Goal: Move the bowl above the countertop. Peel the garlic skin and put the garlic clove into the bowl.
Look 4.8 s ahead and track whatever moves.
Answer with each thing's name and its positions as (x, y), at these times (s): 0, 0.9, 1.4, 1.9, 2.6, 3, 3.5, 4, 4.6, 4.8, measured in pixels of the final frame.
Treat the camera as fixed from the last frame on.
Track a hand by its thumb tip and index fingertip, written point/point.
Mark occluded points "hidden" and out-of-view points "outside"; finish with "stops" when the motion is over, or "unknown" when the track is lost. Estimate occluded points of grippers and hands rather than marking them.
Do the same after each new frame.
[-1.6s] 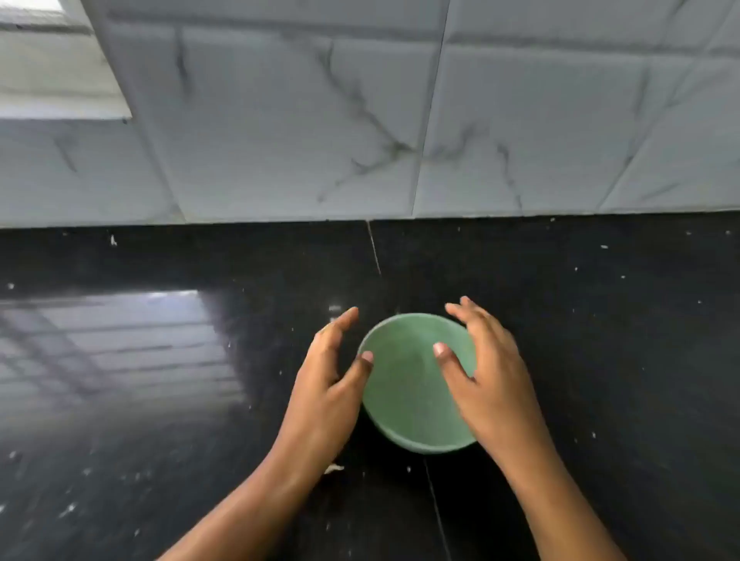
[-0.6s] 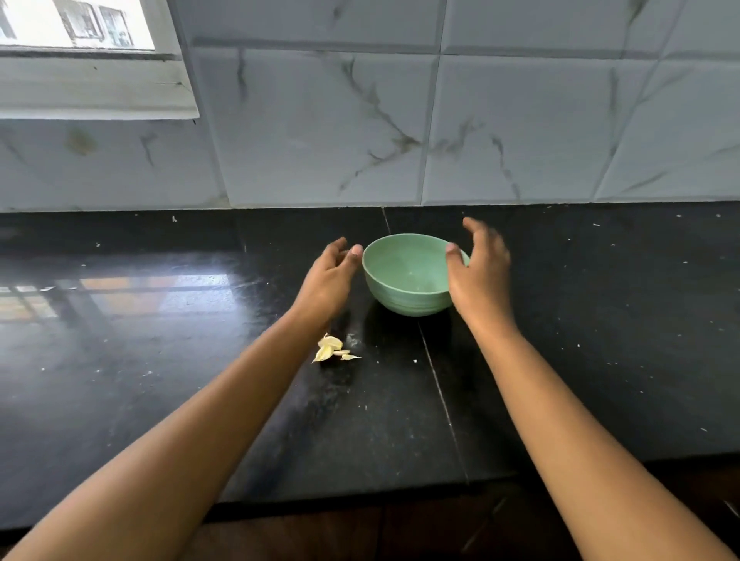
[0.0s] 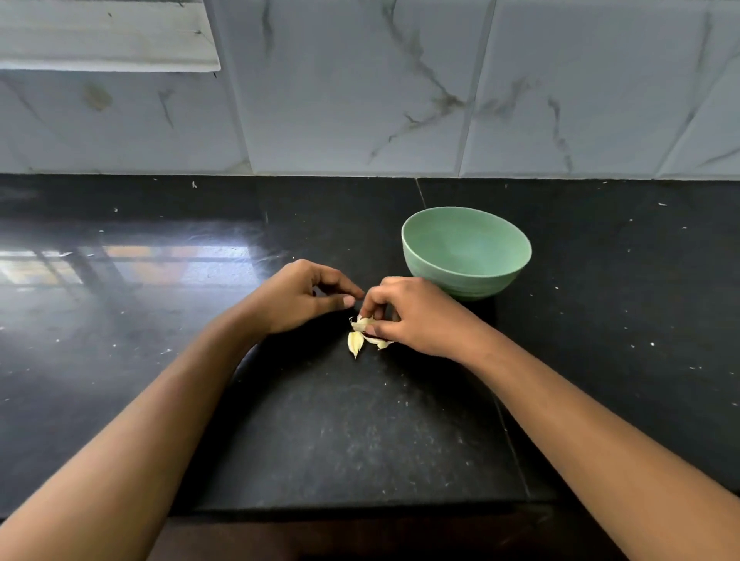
slender garlic clove: (362, 325) (363, 284) (364, 285) (365, 285) (347, 275) (349, 277) (358, 279) (359, 280) (347, 282) (351, 280)
small pale garlic clove: hidden hidden hidden hidden (369, 272) (369, 309) (379, 313) stops
left hand: (354, 301)/(365, 300) (363, 285)/(367, 281) (367, 286)/(367, 281) (362, 286)/(367, 285) (344, 270)/(352, 273) (349, 274)/(353, 273) (362, 280)/(360, 278) (356, 271)/(360, 271) (346, 271)/(350, 268) (353, 267)/(352, 267)
right hand: (360, 327)/(360, 320) (362, 283)/(365, 277) (361, 277)/(364, 277) (370, 270)/(365, 273) (369, 283)/(364, 270) (371, 304)/(371, 295) (362, 286)/(366, 280) (364, 283)/(365, 275) (379, 269)/(357, 258) (375, 259)/(359, 248)

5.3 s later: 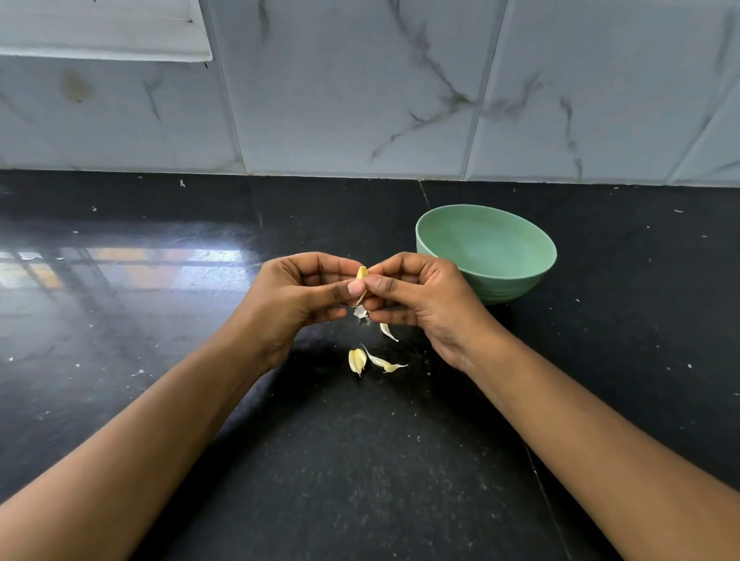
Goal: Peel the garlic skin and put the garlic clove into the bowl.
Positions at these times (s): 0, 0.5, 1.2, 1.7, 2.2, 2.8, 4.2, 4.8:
slender garlic clove: (362, 279) (363, 282) (354, 272) (358, 321) stops
curved garlic clove: hidden hidden (372, 284) (395, 303) hidden hidden hidden (394, 326)
plump garlic clove: (357, 361) (357, 361) (357, 361) (357, 361) (356, 361) (375, 295) (346, 284) (353, 290)
white papery garlic skin: (361, 312) (361, 312) (361, 312) (361, 312) (361, 312) (361, 312) (361, 312) (403, 365)
left hand: (363, 287)/(363, 269) (368, 296)/(366, 283) (356, 281)/(362, 278) (355, 321)/(371, 311) (342, 312)/(350, 299) (371, 304)/(377, 289) (349, 280)/(350, 274) (355, 286)/(356, 281)
right hand: (363, 281)/(366, 281) (365, 283)/(368, 285) (371, 277)/(372, 281) (398, 295)/(395, 298) (349, 360)/(348, 348) (364, 303)/(382, 291) (364, 302)/(360, 298) (409, 366)/(397, 360)

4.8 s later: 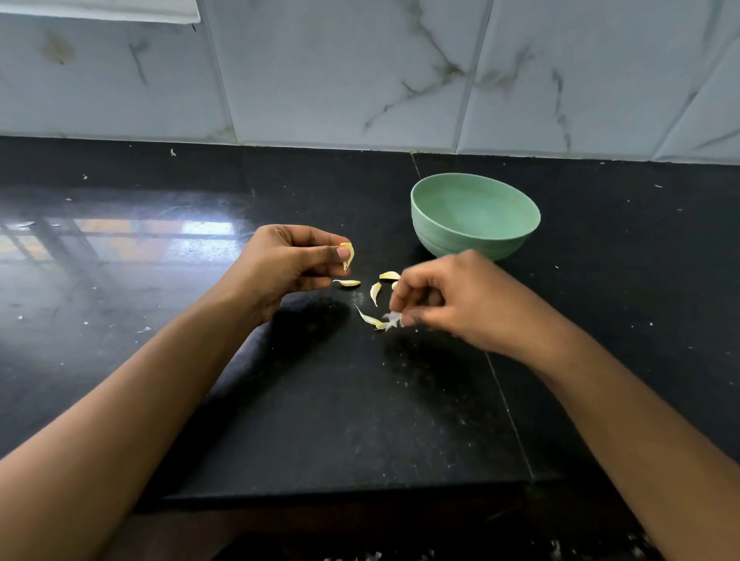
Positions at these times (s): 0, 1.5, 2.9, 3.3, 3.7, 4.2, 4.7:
plump garlic clove: (347, 253) (326, 226) (370, 254) (353, 244) (351, 278) (350, 288) (350, 288)
yellowish garlic clove: hidden hidden hidden (386, 250) (385, 275) (385, 292) (399, 270)
white papery garlic skin: (393, 319) (398, 371) stops
left hand: (349, 249)/(350, 245) (327, 221)/(327, 211) (374, 263)/(372, 257) (347, 249)/(357, 244) (351, 280)/(361, 265) (339, 273)/(360, 256) (384, 302)/(392, 290)
right hand: (398, 322)/(388, 316) (340, 285)/(328, 273) (373, 260)/(375, 256) (384, 249)/(383, 251) (385, 277)/(388, 273) (415, 257)/(404, 257) (403, 263)/(399, 264)

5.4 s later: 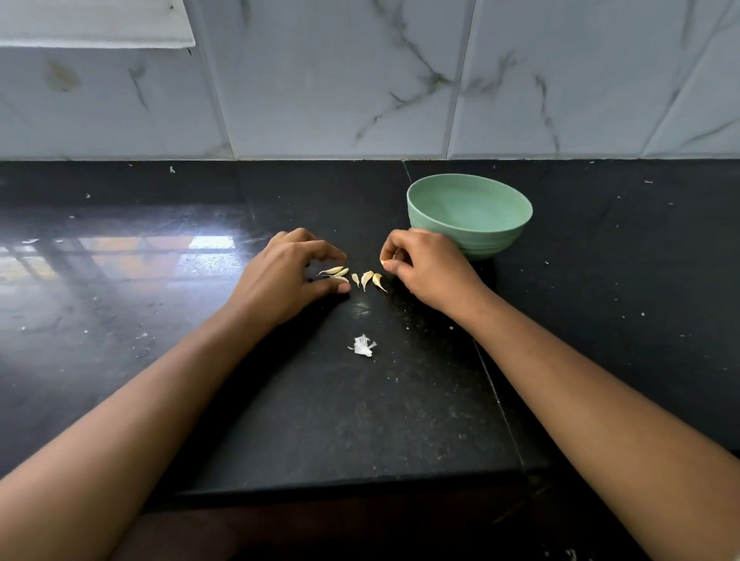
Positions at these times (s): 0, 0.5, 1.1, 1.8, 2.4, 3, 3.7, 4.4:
yellowish garlic clove: (385, 264) (391, 264) (410, 329) (412, 323) (405, 307) (401, 310) (377, 253) (369, 261)
left hand: (352, 283)/(348, 254) (377, 350)/(378, 334) (378, 344)/(381, 330) (377, 330)/(383, 320) (369, 313)/(377, 308) (371, 313)/(378, 307) (371, 278)/(370, 256) (373, 266)/(370, 257)
right hand: (384, 261)/(383, 260) (392, 246)/(391, 245) (414, 328)/(403, 328) (416, 323)/(405, 318) (409, 311)/(407, 312) (398, 303)/(397, 304) (375, 261)/(373, 259) (373, 256)/(378, 260)

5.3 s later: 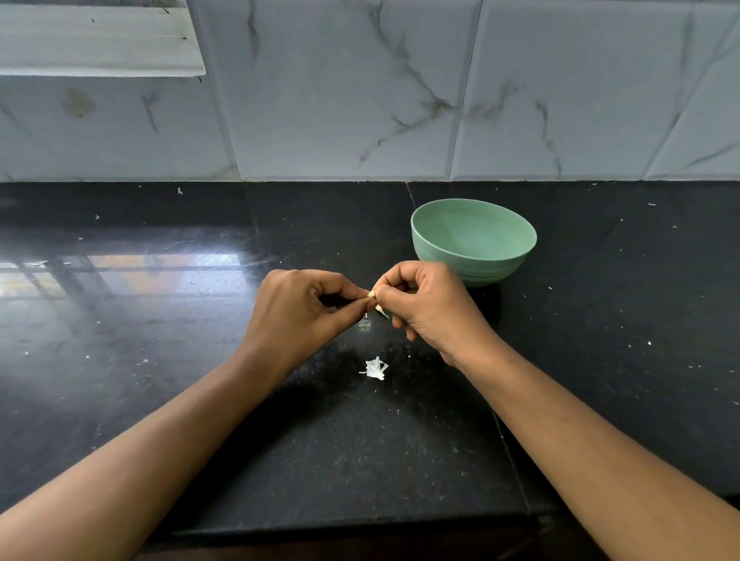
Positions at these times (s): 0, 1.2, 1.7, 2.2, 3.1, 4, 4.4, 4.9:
yellowish garlic clove: (371, 295) (362, 293) (370, 292) (372, 283) (356, 267) (370, 284) (373, 277) (371, 278)
left hand: (373, 300)/(370, 298) (362, 305)/(361, 299) (369, 299)/(375, 294) (368, 291)/(378, 285) (358, 276)/(364, 269) (378, 292)/(378, 285) (373, 282)/(374, 278) (372, 286)/(373, 280)
right hand: (371, 293)/(374, 300) (383, 323)/(376, 327) (372, 290)/(374, 294) (374, 283)/(373, 289) (380, 285)/(388, 298) (374, 282)/(377, 281) (377, 277)/(378, 276) (372, 276)/(371, 285)

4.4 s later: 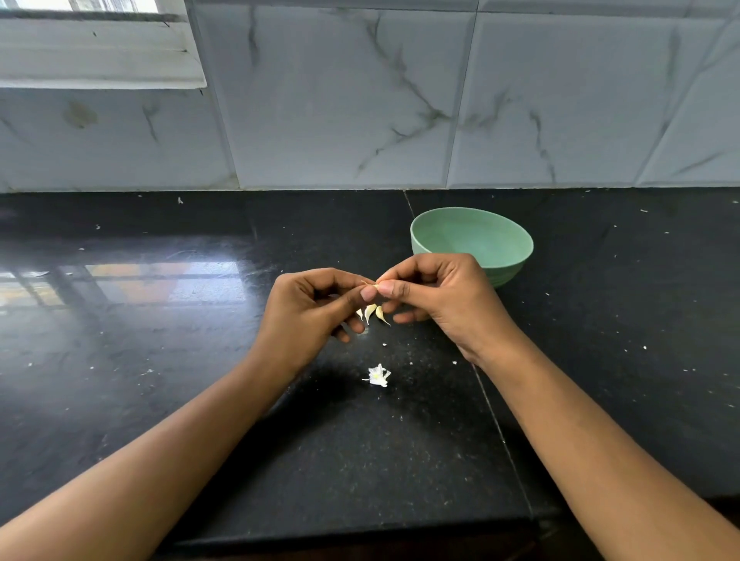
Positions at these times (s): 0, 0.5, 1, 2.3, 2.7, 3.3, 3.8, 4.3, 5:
yellowish garlic clove: (375, 286) (373, 287) (370, 277) (378, 315) (382, 323) (377, 294) stops
left hand: (375, 291)/(376, 287) (374, 295)/(375, 289) (362, 283)/(366, 279) (382, 317)/(375, 324) (384, 322)/(383, 319) (376, 300)/(376, 276) (378, 299)/(375, 289) (378, 300)/(374, 290) (378, 297)/(379, 286)
right hand: (379, 286)/(380, 285) (373, 285)/(373, 294) (367, 285)/(368, 274) (416, 330)/(414, 329) (398, 336)/(396, 335) (383, 298)/(373, 294) (377, 293)/(379, 297) stops

